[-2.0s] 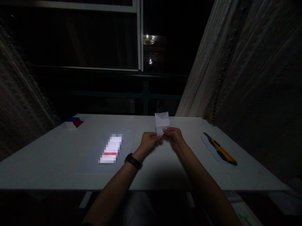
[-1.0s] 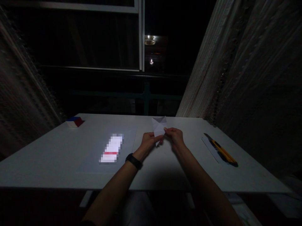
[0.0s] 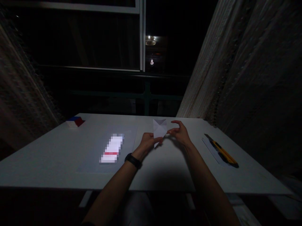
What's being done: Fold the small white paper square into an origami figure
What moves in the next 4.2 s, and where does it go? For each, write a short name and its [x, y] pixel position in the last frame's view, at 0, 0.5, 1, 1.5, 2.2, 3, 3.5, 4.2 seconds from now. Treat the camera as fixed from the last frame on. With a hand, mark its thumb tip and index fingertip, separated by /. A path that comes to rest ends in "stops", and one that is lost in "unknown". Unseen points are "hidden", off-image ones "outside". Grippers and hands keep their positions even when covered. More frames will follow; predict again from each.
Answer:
white folded origami paper: [159, 128] [155, 126] [150, 126] [144, 125] [156, 128] [160, 127] [157, 126] [162, 126]
left hand: [163, 139]/[162, 139] [158, 131]/[159, 135] [158, 132]/[157, 131] [153, 128]/[152, 130] [156, 128]/[158, 133] [163, 139]/[159, 133] stops
right hand: [168, 132]/[172, 123] [160, 134]/[159, 135] [156, 137]/[156, 138] [152, 140]/[152, 141] [161, 135]/[163, 127] [165, 135]/[168, 124] [168, 129]/[170, 123] [163, 133]/[162, 130]

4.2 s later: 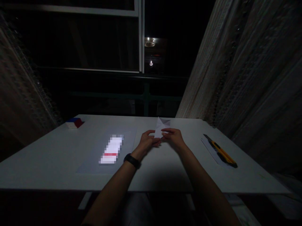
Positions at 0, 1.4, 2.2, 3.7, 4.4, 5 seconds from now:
white folded origami paper: [161, 127] [160, 127] [162, 129] [154, 125] [152, 127] [151, 128]
left hand: [161, 139]/[157, 132] [155, 131]/[159, 132] [158, 133]/[159, 132] [153, 131]/[153, 130] [155, 129]/[156, 132] [159, 135]/[156, 134]

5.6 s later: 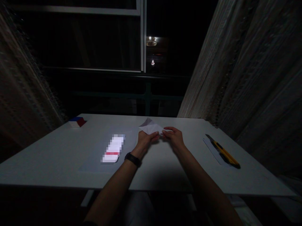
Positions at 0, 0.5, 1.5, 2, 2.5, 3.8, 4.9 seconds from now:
white folded origami paper: [151, 127] [156, 124] [157, 132] [159, 137] [159, 138] [161, 140] [162, 140]
right hand: [163, 131]/[164, 129] [168, 128]/[170, 126] [155, 146]/[154, 136] [162, 131]/[165, 128] [163, 133]/[163, 130] [164, 134]/[164, 129] [163, 136]/[164, 126]

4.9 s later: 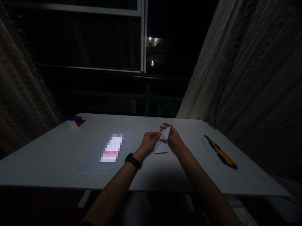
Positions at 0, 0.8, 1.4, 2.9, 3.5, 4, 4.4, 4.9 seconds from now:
left hand: [161, 134]/[163, 135] [159, 133]/[159, 133] [159, 133]/[160, 136] [159, 135]/[158, 131] [160, 135]/[159, 129] [157, 133]/[156, 129] [158, 134]/[158, 130] [158, 133]/[158, 132]
right hand: [163, 136]/[164, 127] [163, 130]/[161, 131] [163, 130]/[161, 130] [164, 130]/[160, 133] [161, 133]/[159, 131] [163, 133]/[165, 129] [165, 134]/[163, 128] [169, 133]/[165, 133]

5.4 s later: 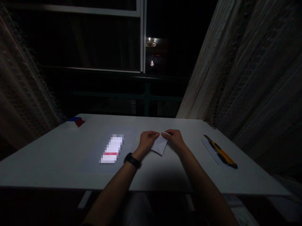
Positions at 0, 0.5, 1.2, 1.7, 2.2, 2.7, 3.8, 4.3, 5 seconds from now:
right hand: [161, 135]/[163, 135] [162, 134]/[163, 136] [161, 134]/[162, 137] [161, 136]/[163, 138] [162, 136]/[163, 138] [162, 136]/[162, 136] [163, 134]/[164, 136] [165, 134]/[164, 127] [163, 136]/[161, 132]

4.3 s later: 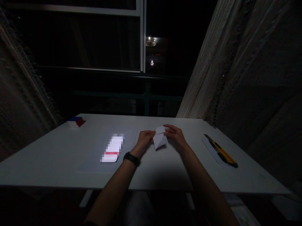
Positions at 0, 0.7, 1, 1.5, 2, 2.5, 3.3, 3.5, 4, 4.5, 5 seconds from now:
white folded origami paper: [160, 137] [161, 144] [158, 144] [157, 144] [160, 142] [157, 141] [157, 141] [157, 143] [156, 146] stops
right hand: [165, 133]/[164, 126] [163, 135]/[161, 131] [163, 135]/[160, 132] [159, 136]/[160, 133] [161, 132]/[160, 132] [162, 131]/[160, 131] [158, 134]/[159, 133] [158, 134]/[160, 135] [160, 136]/[162, 139] [161, 139]/[163, 142] [160, 139]/[162, 144]

